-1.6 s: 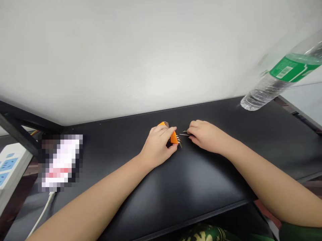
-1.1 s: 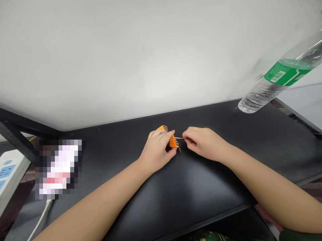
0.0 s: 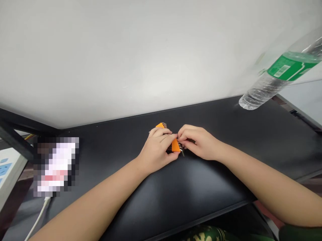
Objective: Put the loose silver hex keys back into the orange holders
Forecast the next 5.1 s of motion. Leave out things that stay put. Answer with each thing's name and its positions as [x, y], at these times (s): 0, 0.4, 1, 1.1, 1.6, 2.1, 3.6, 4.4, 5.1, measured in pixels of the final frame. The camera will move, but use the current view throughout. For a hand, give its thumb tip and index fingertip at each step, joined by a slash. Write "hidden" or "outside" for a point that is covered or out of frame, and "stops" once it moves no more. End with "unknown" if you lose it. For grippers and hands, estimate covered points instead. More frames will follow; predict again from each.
tiny silver hex key: hidden [187, 132] [188, 131] [186, 132] [180, 136] [179, 139] [180, 136] [180, 136] [177, 139]
left hand: [176, 149]/[179, 139] [175, 148]/[177, 135] [175, 147]/[178, 135] [174, 147]/[177, 134] [174, 146]/[176, 133] [176, 148]/[178, 136] [176, 146]/[177, 134] [176, 147]/[178, 134] [178, 150]/[180, 141]
right hand: [183, 141]/[181, 147] [194, 130]/[193, 133] [195, 133]/[196, 136] [193, 135]/[193, 138] [191, 138]/[187, 140] [187, 138]/[179, 143] [187, 138]/[184, 140] [191, 137]/[185, 140] [184, 142]/[177, 146]

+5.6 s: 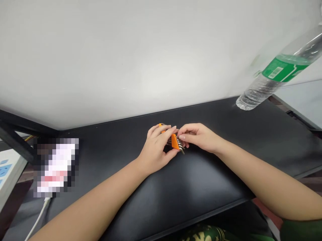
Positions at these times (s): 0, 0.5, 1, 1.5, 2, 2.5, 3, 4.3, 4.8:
orange hex key holder: [175, 142] [187, 125] [195, 121] stops
orange hex key holder: [161, 127] [161, 129] [163, 131] [171, 135] [170, 136] [168, 136] [171, 137] [164, 136] [170, 136]
largest silver hex key: hidden hidden hidden [175, 131] [177, 129] [179, 133] hidden [175, 147] [175, 147]
large silver hex key: hidden hidden hidden hidden hidden hidden [175, 133] [179, 142] hidden
left hand: [177, 147]/[178, 128] [168, 137]/[161, 119] [163, 136]/[162, 126] [168, 140]/[175, 130] [167, 140]/[173, 131] [165, 141]/[172, 131] [168, 141]/[174, 136] [166, 141]/[167, 131] [172, 140]/[173, 131]
right hand: [179, 139]/[179, 139] [189, 129]/[191, 131] [193, 123]/[192, 120] [176, 135]/[174, 132] [181, 131]/[180, 132] [185, 132]/[184, 132] [176, 136]/[176, 135] [185, 142]/[183, 142] [171, 136]/[174, 134]

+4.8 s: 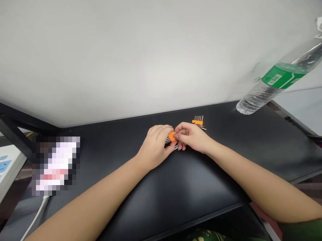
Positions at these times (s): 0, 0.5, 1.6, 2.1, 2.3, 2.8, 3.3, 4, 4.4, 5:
orange hex key holder: [172, 137] [172, 135] [170, 135] [170, 137] [167, 134] [167, 134] [170, 136] [166, 133] [170, 135] [171, 135]
medium silver hex key: hidden hidden [175, 134] [175, 136] [177, 131] [182, 141] stops
slim silver hex key: hidden hidden hidden hidden hidden hidden [175, 138] [182, 137] stops
left hand: [173, 141]/[174, 132] [173, 141]/[171, 125] [168, 139]/[172, 132] [170, 141]/[172, 134] [166, 139]/[168, 131] [167, 138]/[168, 130] [170, 140]/[171, 133] [165, 138]/[167, 129] [168, 139]/[170, 130] [170, 140]/[171, 132]
right hand: [173, 137]/[176, 135] [177, 138]/[176, 135] [177, 139]/[174, 136] [177, 139]/[176, 138] [185, 134]/[182, 131] [185, 143]/[184, 141] [177, 139]/[177, 138] [193, 138]/[192, 141] [172, 141]/[174, 139] [175, 140]/[176, 144]

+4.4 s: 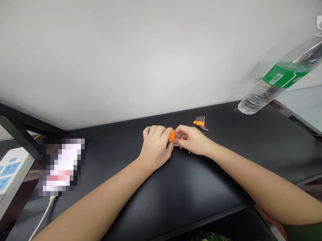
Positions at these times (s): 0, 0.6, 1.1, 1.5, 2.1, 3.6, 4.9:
largest silver hex key: [179, 146] [179, 146] [179, 146] [179, 146] [179, 146] [179, 146] [181, 131]
pair of small silver hex keys: hidden [178, 139] [183, 131] [188, 133] [190, 130] [184, 139] [184, 139]
right hand: [174, 141]/[176, 140] [177, 141]/[178, 144] [188, 133]/[192, 136] [191, 133]/[197, 136] [195, 130]/[200, 133] [188, 148]/[189, 150] [190, 133]/[189, 135]

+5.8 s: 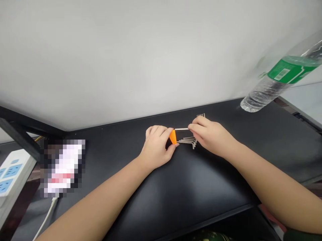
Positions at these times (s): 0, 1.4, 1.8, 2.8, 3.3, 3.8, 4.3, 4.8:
orange hex key holder: [173, 137] [169, 132] [172, 136] [175, 139] [176, 141] [177, 143] [172, 137] [172, 137]
largest silver hex key: [182, 129] [171, 125] [174, 129] [177, 133] [177, 132] stops
large silver hex key: [186, 142] [182, 144] [182, 131] [181, 134] [180, 138] [178, 135] [176, 133] [176, 132]
left hand: [176, 143]/[175, 132] [172, 137]/[171, 127] [174, 141]/[173, 131] [178, 145]/[177, 136] [179, 147]/[178, 139] [179, 149]/[179, 141] [175, 142]/[174, 134] [175, 143]/[174, 134]
right hand: [195, 130]/[190, 131] [190, 145]/[191, 147] [191, 134]/[188, 135] [189, 134]/[185, 137] [185, 141]/[183, 143] [188, 142]/[189, 143] [193, 142]/[194, 144] [193, 140]/[194, 143]

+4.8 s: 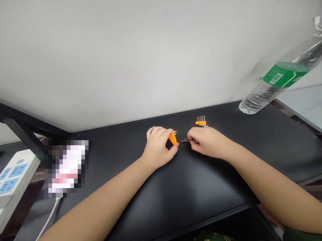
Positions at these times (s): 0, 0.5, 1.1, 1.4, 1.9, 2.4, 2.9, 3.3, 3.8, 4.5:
medium silver hex key: [186, 141] [182, 137] [179, 137] [178, 137] [178, 136] hidden hidden hidden [179, 136] [180, 136]
pair of small silver hex keys: [185, 139] [185, 139] [185, 139] [185, 139] [185, 139] hidden hidden hidden [191, 138] [192, 137]
right hand: [194, 140]/[194, 143] [192, 137]/[190, 143] [189, 139]/[189, 143] [193, 141]/[195, 144] [194, 141]/[195, 143] [190, 139]/[186, 140] [191, 137]/[188, 141] [187, 142]/[180, 146] [190, 135]/[192, 135] [199, 137]/[198, 139]

